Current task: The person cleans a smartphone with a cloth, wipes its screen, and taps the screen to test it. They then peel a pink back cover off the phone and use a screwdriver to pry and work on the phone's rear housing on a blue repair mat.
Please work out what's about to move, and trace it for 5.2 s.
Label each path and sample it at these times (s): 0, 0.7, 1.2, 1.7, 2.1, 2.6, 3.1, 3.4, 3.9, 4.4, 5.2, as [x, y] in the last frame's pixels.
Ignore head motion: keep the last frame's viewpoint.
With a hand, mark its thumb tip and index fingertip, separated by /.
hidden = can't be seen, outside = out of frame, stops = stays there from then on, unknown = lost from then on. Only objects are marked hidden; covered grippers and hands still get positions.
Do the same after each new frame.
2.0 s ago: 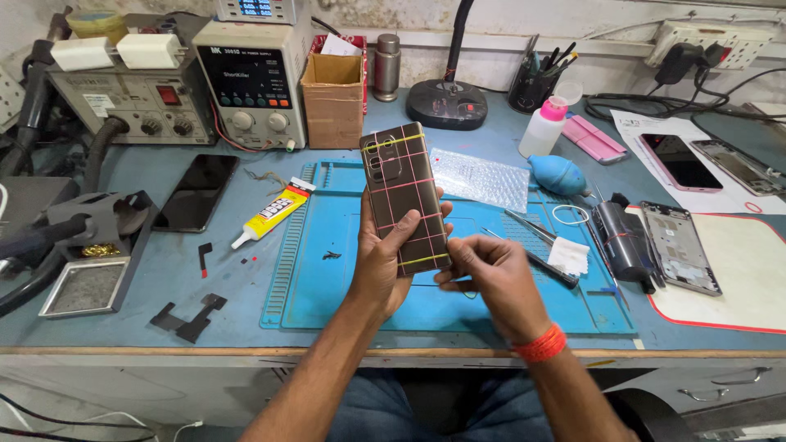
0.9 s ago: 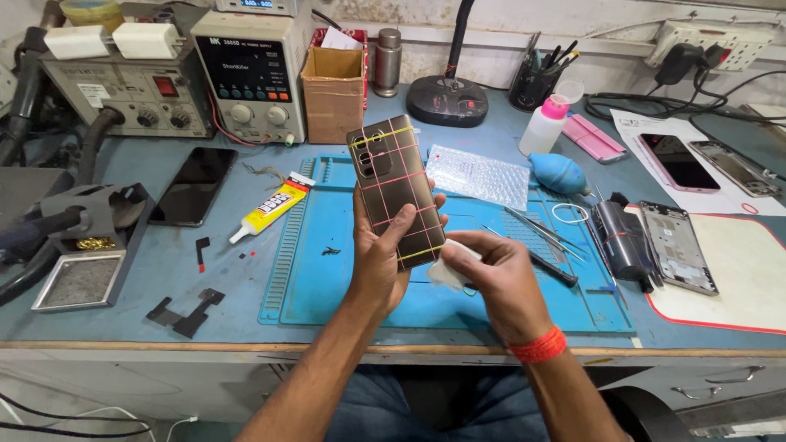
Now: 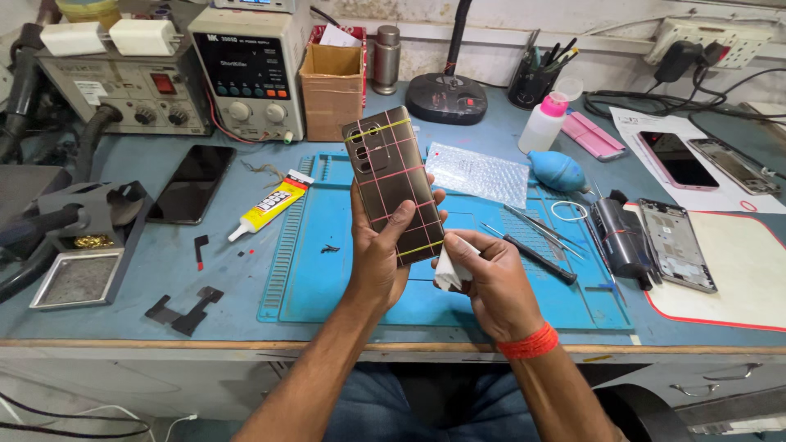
smartphone wrapped in rubber bands: [393, 187] [396, 189] [386, 188] [371, 191] [373, 189] [376, 188] [399, 193] [404, 197] [416, 206] [440, 229] [453, 240]
small white cleaning cloth: [452, 264] [457, 260] [444, 260] [430, 254] [426, 258] [434, 253] [469, 238] [421, 269] [451, 231] [480, 230] [470, 156]
left hand: [413, 202]/[389, 159] [411, 204]/[390, 162] [403, 201]/[378, 167] [390, 199]/[355, 170] [393, 197]/[360, 168] [396, 198]/[364, 168] [352, 190]/[406, 164] [373, 194]/[417, 176] [417, 203]/[380, 184] [460, 232]/[434, 195] [460, 232]/[464, 192]
right hand: [452, 237]/[437, 236] [453, 233]/[437, 237] [438, 244]/[448, 234] [415, 243]/[442, 235] [417, 239]/[444, 234] [417, 243]/[443, 241] [473, 230]/[476, 222] [417, 281]/[415, 263] [444, 233]/[441, 223] [476, 218]/[482, 215] [462, 160]/[470, 152]

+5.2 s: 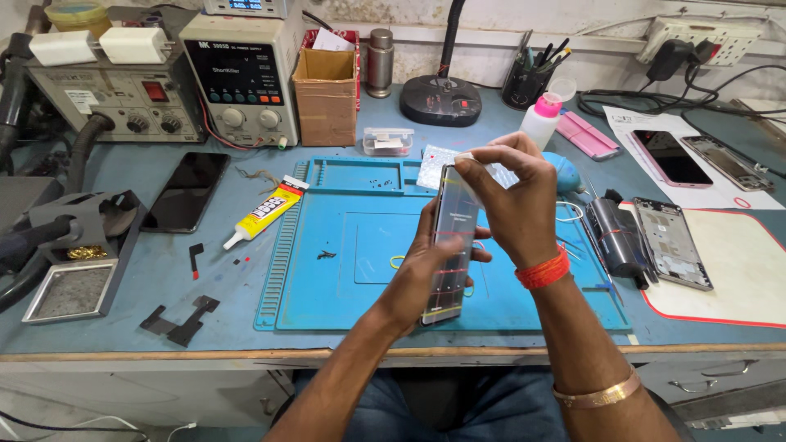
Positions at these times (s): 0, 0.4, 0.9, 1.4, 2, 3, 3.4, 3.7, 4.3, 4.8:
smartphone wrapped in rubber bands: [451, 243] [451, 252] [449, 256] [439, 246] [441, 246] [439, 244] [442, 246] [444, 245] [429, 229] [417, 226]
small white cleaning cloth: [465, 160] [466, 157] [468, 172] [424, 239] [428, 242] [436, 266] [440, 265] [444, 249] [487, 232] [468, 266]
left hand: [457, 235]/[460, 195] [432, 214]/[462, 191] [437, 220]/[461, 201] [431, 221]/[445, 197] [447, 223]/[456, 177] [439, 213]/[444, 184] [440, 215]/[447, 181] [442, 222]/[442, 193] [427, 209]/[385, 192] [433, 217]/[385, 182]
right hand: [458, 163]/[465, 155] [457, 163]/[465, 157] [455, 180]/[467, 174] [425, 251]/[427, 235] [429, 260]/[434, 249] [446, 271]/[445, 258] [449, 276]/[444, 259] [450, 268]/[446, 252] [487, 231]/[481, 232] [469, 252]/[462, 248]

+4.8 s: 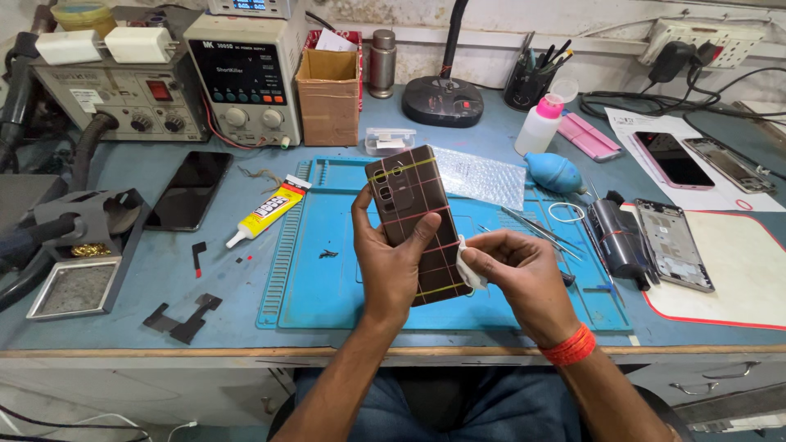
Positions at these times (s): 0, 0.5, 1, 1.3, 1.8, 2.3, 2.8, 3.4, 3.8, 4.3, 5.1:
smartphone wrapped in rubber bands: [419, 226] [428, 222] [437, 235] [417, 228] [424, 235] [428, 233] [409, 232] [394, 245] [391, 245] [398, 244] [409, 240]
small white cleaning cloth: [469, 266] [483, 262] [472, 235] [461, 256] [461, 241] [495, 229] [492, 265] [450, 271] [452, 264] [447, 263] [481, 263]
left hand: [435, 217]/[387, 182] [448, 214]/[426, 194] [456, 224]/[435, 198] [431, 215]/[417, 198] [441, 220]/[428, 203] [432, 212]/[424, 195] [341, 201]/[406, 178] [331, 225]/[384, 198] [323, 232]/[379, 203] [332, 241]/[387, 204] [346, 236]/[398, 211]
right hand: [470, 252]/[464, 248] [476, 237]/[469, 237] [471, 223]/[473, 219] [460, 240]/[460, 243] [464, 223]/[463, 226] [501, 208]/[495, 203] [490, 258]/[493, 247] [441, 288]/[444, 270] [443, 277]/[445, 263] [438, 280]/[442, 263] [498, 260]/[501, 246]

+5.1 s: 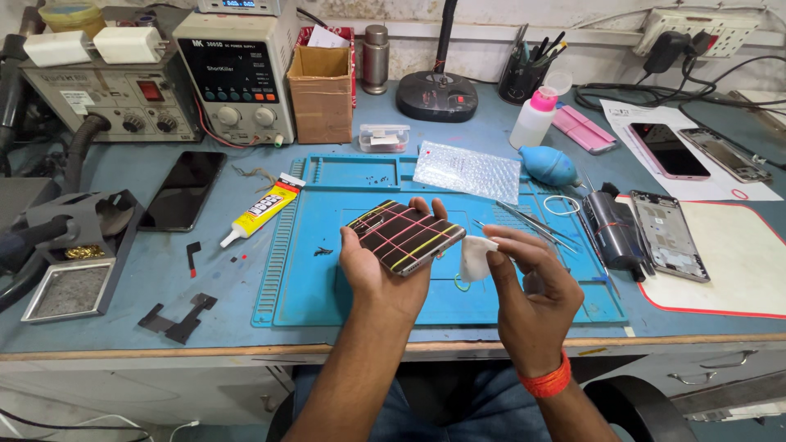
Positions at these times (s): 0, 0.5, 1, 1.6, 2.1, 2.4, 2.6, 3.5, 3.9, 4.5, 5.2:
smartphone wrapped in rubber bands: [404, 236] [405, 237] [406, 243] [383, 224] [401, 210] [405, 206] [404, 206] [405, 207] [393, 205] [393, 220] [382, 210]
small white cleaning cloth: [475, 258] [479, 261] [436, 282] [453, 275] [468, 294] [476, 300] [476, 300] [493, 291] [463, 324] [464, 338] [464, 340]
left hand: [342, 233]/[393, 207] [342, 236]/[396, 208] [345, 232]/[409, 216] [346, 199]/[340, 210] [396, 205]/[359, 184] [404, 203]/[364, 168] [406, 203]/[365, 167] [416, 210]/[359, 164] [412, 212]/[345, 166] [409, 220]/[351, 182] [421, 229]/[335, 181]
right hand: [493, 254]/[496, 240] [499, 255]/[512, 237] [436, 269]/[443, 253] [463, 265]/[454, 244] [480, 249]/[473, 236] [488, 252]/[480, 245] [488, 250]/[479, 242] [519, 231]/[496, 230] [485, 280]/[459, 261] [482, 294]/[460, 286] [479, 287]/[453, 278]

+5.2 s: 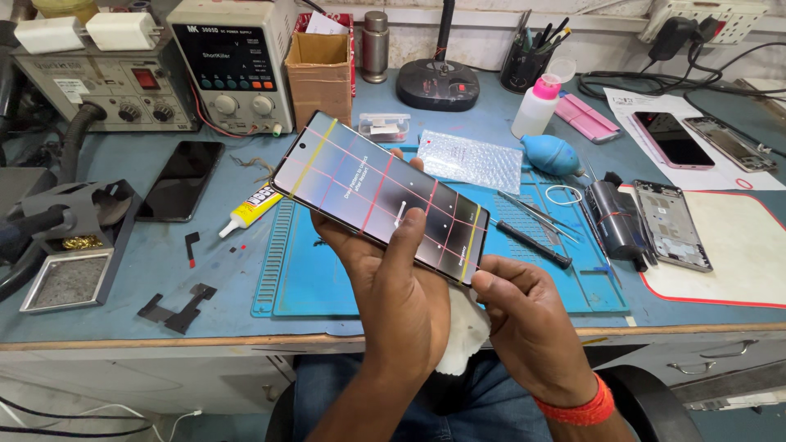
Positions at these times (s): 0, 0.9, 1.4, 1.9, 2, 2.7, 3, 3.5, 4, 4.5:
smartphone wrapped in rubber bands: [382, 199] [441, 212] [435, 226] [414, 223] [410, 224] [334, 185] [359, 194] [384, 196] [375, 194] [377, 183]
small white cleaning cloth: [464, 330] [468, 324] [463, 328] [487, 270] [489, 271] [560, 241] [600, 222] [745, 216] hidden hidden
left hand: [421, 218]/[334, 170] [447, 227]/[440, 163] [370, 167]/[438, 134] [362, 154]/[422, 131] [358, 157]/[417, 134] [277, 146]/[317, 125] [316, 167]/[340, 158] [369, 198]/[357, 168] [368, 196]/[371, 159] [365, 181]/[367, 156]
right hand: [480, 277]/[454, 268] [479, 271]/[464, 270] [469, 278]/[455, 278] [500, 239]/[486, 229] [501, 240]/[487, 231] [563, 220]/[566, 204] [624, 209]/[630, 191] [785, 209]/outside [660, 209]/[682, 179] [435, 250]/[439, 220]

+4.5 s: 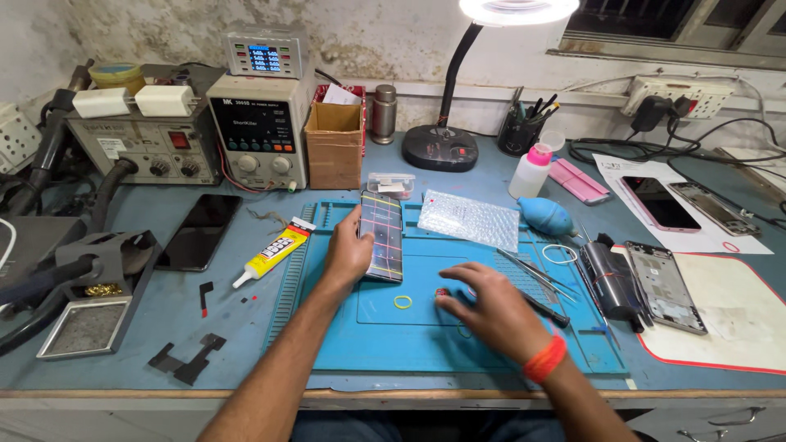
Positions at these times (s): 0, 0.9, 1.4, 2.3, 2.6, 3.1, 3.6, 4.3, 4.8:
yellow rubber band: [403, 302] [403, 302] [403, 302] [403, 302] [403, 302] [406, 301] [432, 292] hidden hidden
pink rubber band: [474, 288] [474, 288] [474, 288] [456, 291] hidden hidden hidden hidden hidden
left hand: [370, 234]/[372, 211] [381, 249]/[368, 209] [338, 295]/[332, 267] [399, 298]/[407, 288] [382, 297]/[391, 294] [407, 307]/[404, 295] [432, 285]/[429, 278] [386, 246]/[410, 249] [292, 62]/[321, 75]
right hand: [436, 305]/[440, 275] [447, 294]/[457, 275] [479, 307]/[479, 281] [453, 292]/[453, 286] [436, 299]/[441, 290] [469, 322]/[472, 316] [463, 319]/[462, 315] [419, 274]/[414, 261] [427, 279]/[430, 280]

